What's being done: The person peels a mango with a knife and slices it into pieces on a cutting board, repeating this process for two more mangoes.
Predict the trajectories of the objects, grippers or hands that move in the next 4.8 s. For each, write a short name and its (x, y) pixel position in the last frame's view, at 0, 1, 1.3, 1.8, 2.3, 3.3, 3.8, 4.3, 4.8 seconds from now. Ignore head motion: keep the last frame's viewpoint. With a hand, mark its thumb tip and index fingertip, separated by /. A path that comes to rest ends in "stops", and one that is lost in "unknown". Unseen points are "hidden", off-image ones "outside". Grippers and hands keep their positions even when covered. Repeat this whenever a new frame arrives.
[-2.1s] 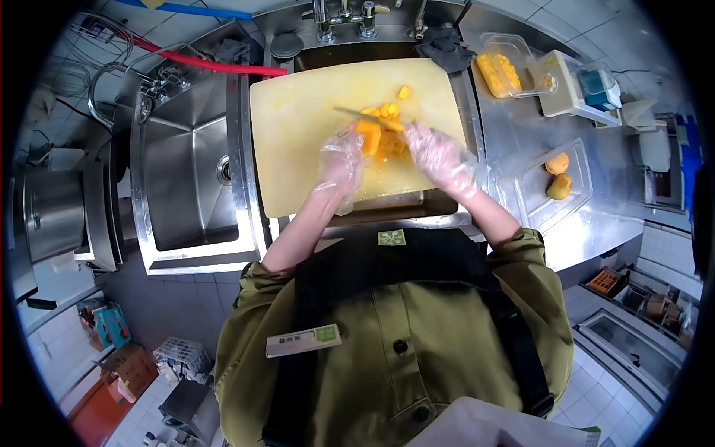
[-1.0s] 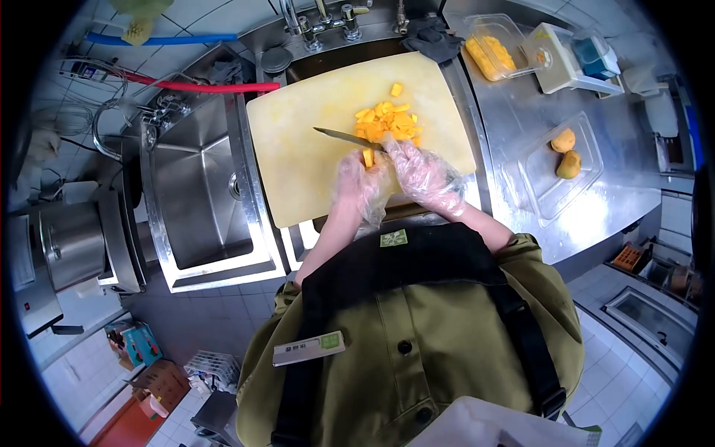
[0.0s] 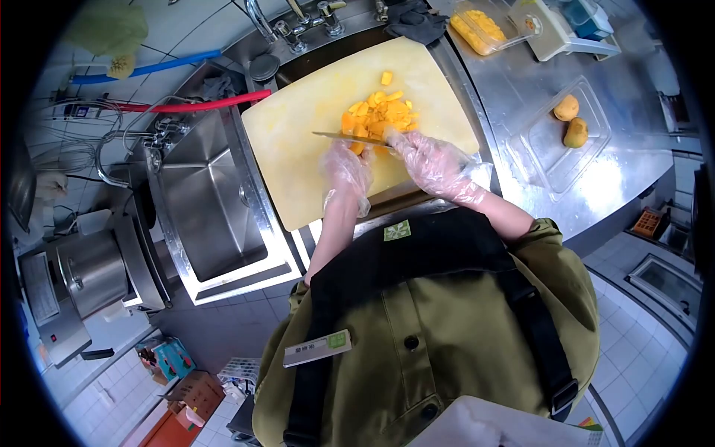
kitchen knife with black handle: (369, 141) (381, 118) (369, 138) (354, 136) (357, 141) (365, 120) (371, 118) (356, 133) (360, 139)
small peeled mango core: (354, 139) (355, 138) (372, 148) (357, 147) (358, 151) (357, 148) (348, 135) (362, 144) (364, 144)
left hand: (343, 135)/(346, 131) (363, 151)/(364, 144) (375, 151)/(376, 158) (363, 163)/(369, 167) (355, 152)/(359, 148) (359, 157)/(368, 144) (351, 143)/(348, 131) (360, 148)/(358, 132) (370, 154)/(370, 157)
right hand: (412, 152)/(395, 136) (405, 133)/(390, 116) (404, 145)/(386, 127) (383, 142)/(368, 127) (397, 152)/(375, 130) (390, 137)/(377, 117) (387, 139)/(381, 122) (387, 151)/(376, 127) (380, 151)/(386, 145)

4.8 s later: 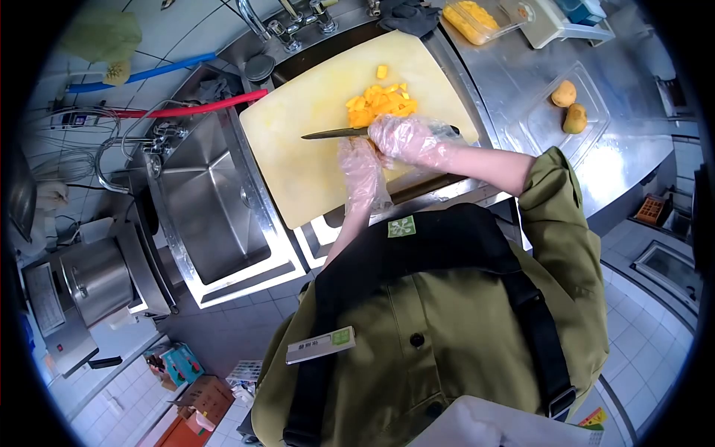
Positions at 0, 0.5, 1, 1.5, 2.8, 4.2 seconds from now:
kitchen knife with black handle: (357, 132) (353, 135) (363, 124) (360, 150) (372, 126) (348, 132)
small peeled mango core: (362, 137) (349, 145) (347, 154) (352, 144) (352, 134) (340, 123)
left hand: (369, 147)/(369, 150) (346, 149)/(357, 150) (348, 165)/(357, 168) (363, 155)/(353, 154) (319, 125)/(337, 116) (319, 119)/(334, 108)
right hand: (378, 142)/(384, 136) (377, 136)/(375, 131) (387, 127)/(386, 123) (386, 152)/(383, 146) (395, 140)/(404, 141) (373, 147)/(376, 151)

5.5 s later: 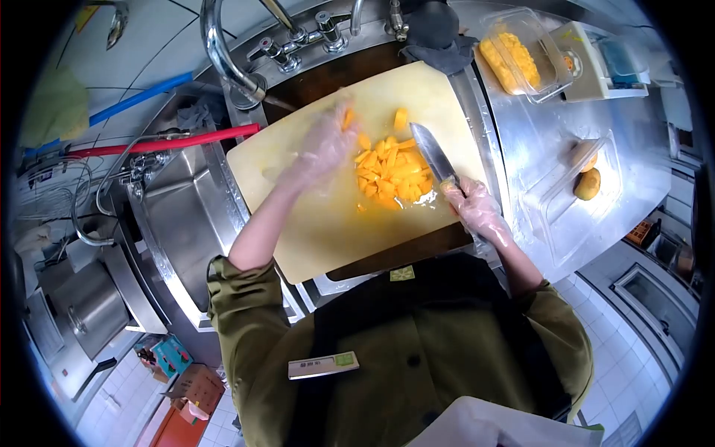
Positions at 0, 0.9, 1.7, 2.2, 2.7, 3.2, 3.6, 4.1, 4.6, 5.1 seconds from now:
kitchen knife with black handle: (439, 165) (446, 149) (460, 150) (462, 146) (464, 148) (466, 145) (466, 145) (462, 146) (415, 155) (417, 193)
broad peeled mango core: hidden hidden hidden hidden hidden hidden hidden (319, 112) (381, 145) (395, 205)
left hand: (363, 129)/(354, 105) (343, 133)/(342, 132) (350, 106)/(350, 103) (312, 114)/(312, 112) (313, 108)/(320, 103) (310, 112)/(314, 111) (320, 123)/(316, 128) (313, 112)/(313, 113) (373, 146)/(374, 139) (399, 235)/(389, 216)
right hand: (448, 188)/(455, 193) (452, 168)/(457, 177) (459, 168)/(463, 180) (460, 165)/(463, 177) (461, 167)/(465, 178) (463, 167)/(466, 177) (462, 165)/(466, 176) (460, 168)/(465, 174) (448, 188)/(447, 171) (448, 212)/(447, 198)

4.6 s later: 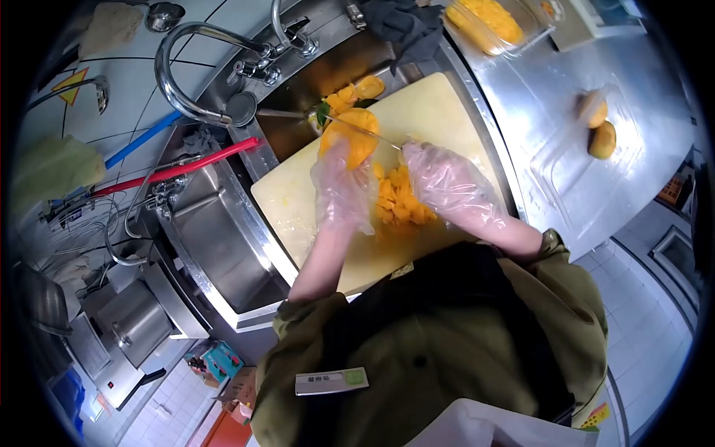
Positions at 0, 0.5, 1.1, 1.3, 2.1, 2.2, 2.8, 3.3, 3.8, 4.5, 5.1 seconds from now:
kitchen knife with black handle: (382, 140) (395, 176) (392, 208) (392, 185) (382, 207) (385, 208) (386, 220) (395, 191) (439, 215) (451, 215) (442, 211)
broad peeled mango core: (350, 136) (383, 191) (382, 212) (386, 216) (368, 217) (369, 217) (362, 204) (376, 219) (353, 203) (304, 127) hidden
pile of diced mango: (400, 197) (400, 197) (400, 197) (400, 197) (400, 197) (400, 197) (400, 197) (400, 197) (400, 197) (411, 202) (434, 199)
left hand: (338, 140)/(345, 132) (393, 221)/(379, 204) (386, 232)/(370, 214) (387, 228)/(372, 214) (376, 228)/(376, 212) (376, 234)/(377, 216) (367, 216)/(369, 202) (366, 228)/(375, 203) (338, 203)/(353, 186) (294, 127)/(287, 133) (606, 133)/(602, 121)
right hand: (423, 166)/(419, 149) (433, 191)/(429, 176) (426, 223)/(425, 206) (431, 197)/(428, 182) (414, 231)/(412, 211) (416, 232)/(410, 215) (416, 246)/(414, 229) (415, 221)/(415, 212) (450, 225)/(453, 234) (470, 230)/(478, 222) (447, 221)/(449, 220)

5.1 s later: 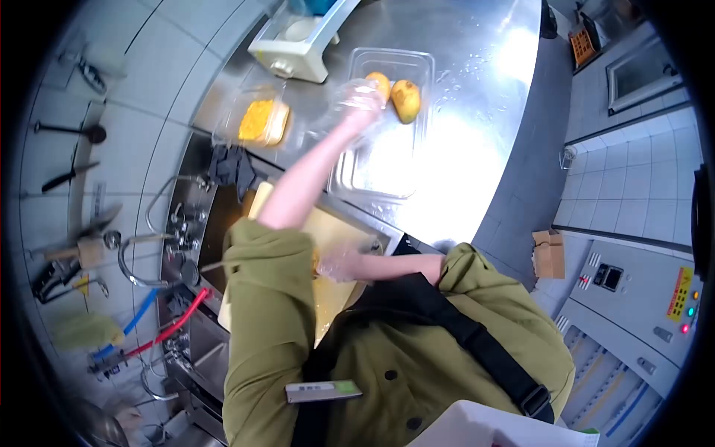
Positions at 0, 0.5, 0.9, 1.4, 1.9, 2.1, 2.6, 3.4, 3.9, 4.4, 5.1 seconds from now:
kitchen knife with black handle: (312, 270) (312, 271) (312, 271) (267, 304) (224, 341) (223, 336) (234, 342) (252, 336) (251, 324) (241, 328) (213, 335)
yellow-green mango: (406, 101) (415, 92) (252, 237) (249, 354) (234, 349) (232, 346) (216, 332) (242, 324) (255, 323) (245, 345) (227, 350)
pile of diced mango: (316, 264) (275, 263) stops
left hand: (382, 96)/(376, 91) (428, 86)/(402, 83) (213, 246)/(262, 209) (233, 372)/(241, 353) (220, 368)/(222, 342) (227, 356)/(218, 343) (213, 343)/(206, 336) (218, 329)/(220, 316) (237, 322)/(231, 318) (221, 354)/(229, 341) (225, 369)/(211, 343)
right hand: (329, 273)/(332, 270) (331, 275)/(334, 270) (329, 270)/(331, 261) (282, 307)/(291, 297) (236, 343)/(245, 336) (239, 341)/(246, 331) (245, 347)/(248, 338) (248, 333)/(262, 331) (255, 322)/(266, 324) (251, 335)/(259, 333) (226, 342)/(236, 333)

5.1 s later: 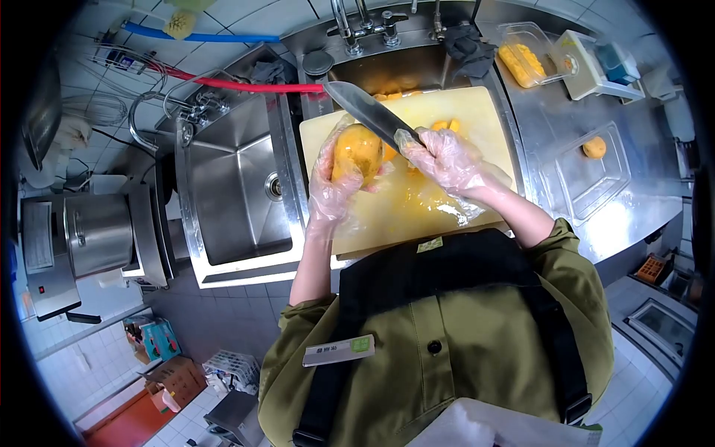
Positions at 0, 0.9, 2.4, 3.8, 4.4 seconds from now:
kitchen knife with black handle: (388, 126) (332, 128) (373, 124) (442, 128) (467, 149)
yellow-green mango: (357, 155) (359, 142) (347, 123) (400, 136) (408, 130)
left hand: (362, 171)/(350, 129) (361, 159)/(357, 141) (354, 141)/(345, 122) (378, 103)/(397, 96) (384, 87)/(399, 78)
right hand: (405, 148)/(414, 154) (381, 168)/(393, 164) (364, 146)/(366, 141) (480, 139)/(460, 116) (502, 165)/(487, 149)

